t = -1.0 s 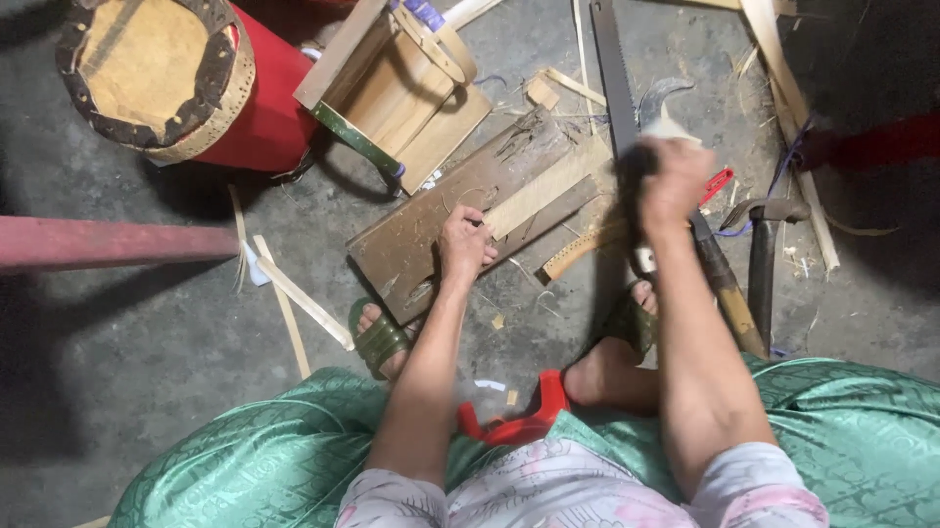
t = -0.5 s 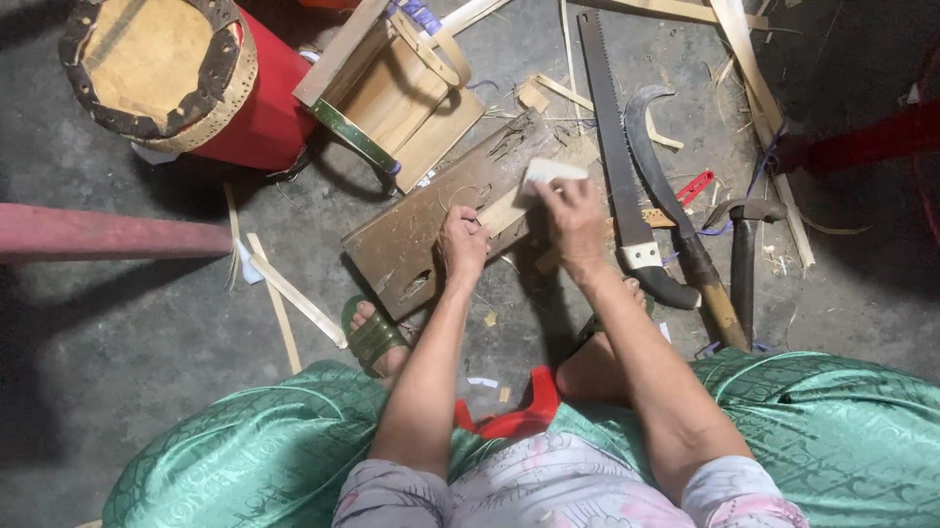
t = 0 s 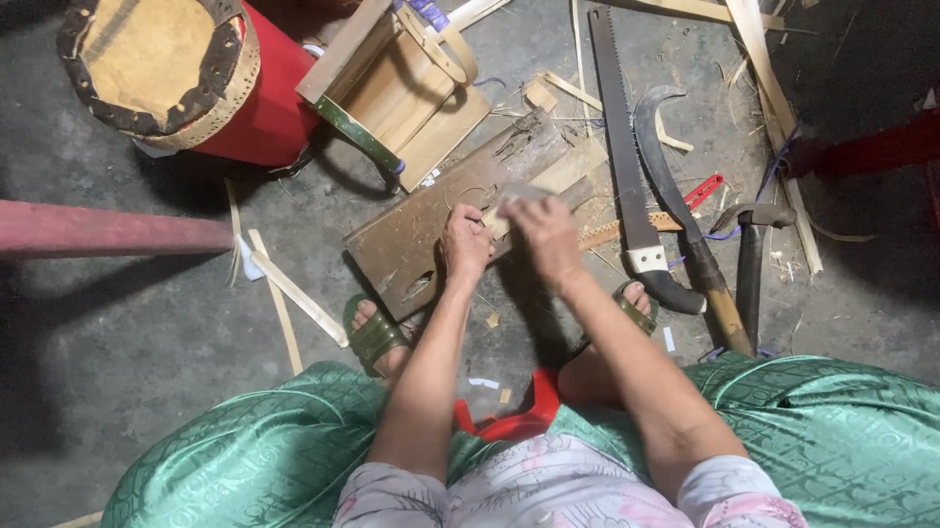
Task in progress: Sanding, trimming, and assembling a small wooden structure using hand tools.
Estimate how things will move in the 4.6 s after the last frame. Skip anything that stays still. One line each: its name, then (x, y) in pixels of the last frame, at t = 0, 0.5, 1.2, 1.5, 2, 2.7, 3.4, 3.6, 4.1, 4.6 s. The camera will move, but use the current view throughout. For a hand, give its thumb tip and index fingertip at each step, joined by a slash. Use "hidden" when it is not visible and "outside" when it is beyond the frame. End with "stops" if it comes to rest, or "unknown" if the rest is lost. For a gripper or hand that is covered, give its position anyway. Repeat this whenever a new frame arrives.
sandpaper piece: (523, 198) (707, 86) (764, 173) (754, 171) (777, 151) (759, 189) (750, 168) (717, 188) (543, 191) (531, 199)
right hand: (521, 210)/(509, 199) (713, 95)/(701, 82) (760, 163)/(742, 134) (737, 150)/(726, 128) (756, 134)/(750, 104) (749, 181)/(736, 177) (755, 178)/(747, 161) (721, 194)/(714, 181) (546, 228)/(538, 212) (539, 211)/(534, 202)

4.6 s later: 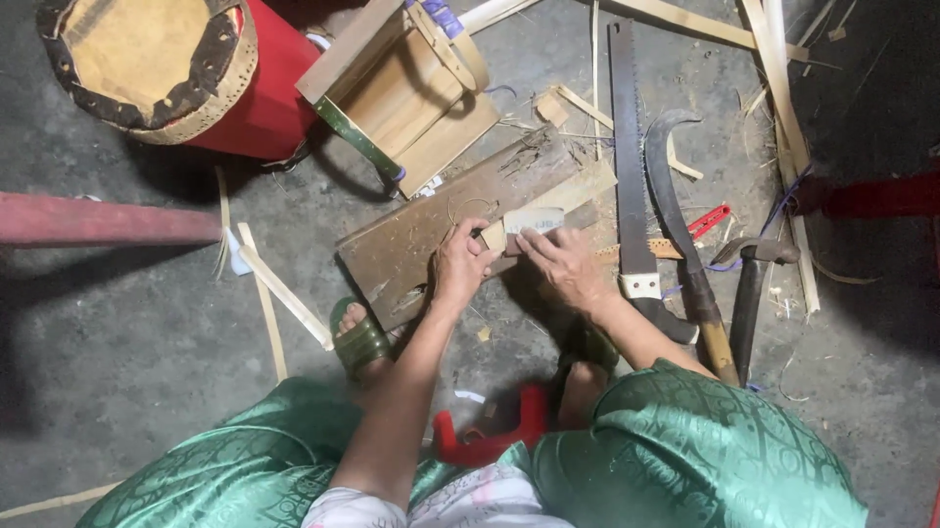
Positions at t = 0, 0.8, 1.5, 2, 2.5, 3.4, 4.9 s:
sandpaper piece: (532, 224) (584, 173) (623, 170) (646, 171) (655, 167) (613, 251) (613, 251)
flat pale wooden strip: (549, 204) (540, 207) (549, 205) (562, 198) (556, 196) (541, 201) (568, 182)
curved billhook with wooden handle: (681, 242) (681, 242) (681, 242) (681, 242) (681, 242) (693, 261) (683, 258)
left hand: (493, 255)/(485, 227) (493, 254)/(485, 227) (501, 259)/(494, 231) (504, 241)/(516, 226) (509, 237)/(511, 225) (510, 207)/(510, 223) (516, 246)/(530, 242)
right hand: (540, 232)/(535, 222) (560, 193)/(559, 194) (639, 171)/(637, 168) (657, 172)/(656, 166) (658, 180)/(657, 162) (675, 275)/(702, 252) (681, 284)/(688, 252)

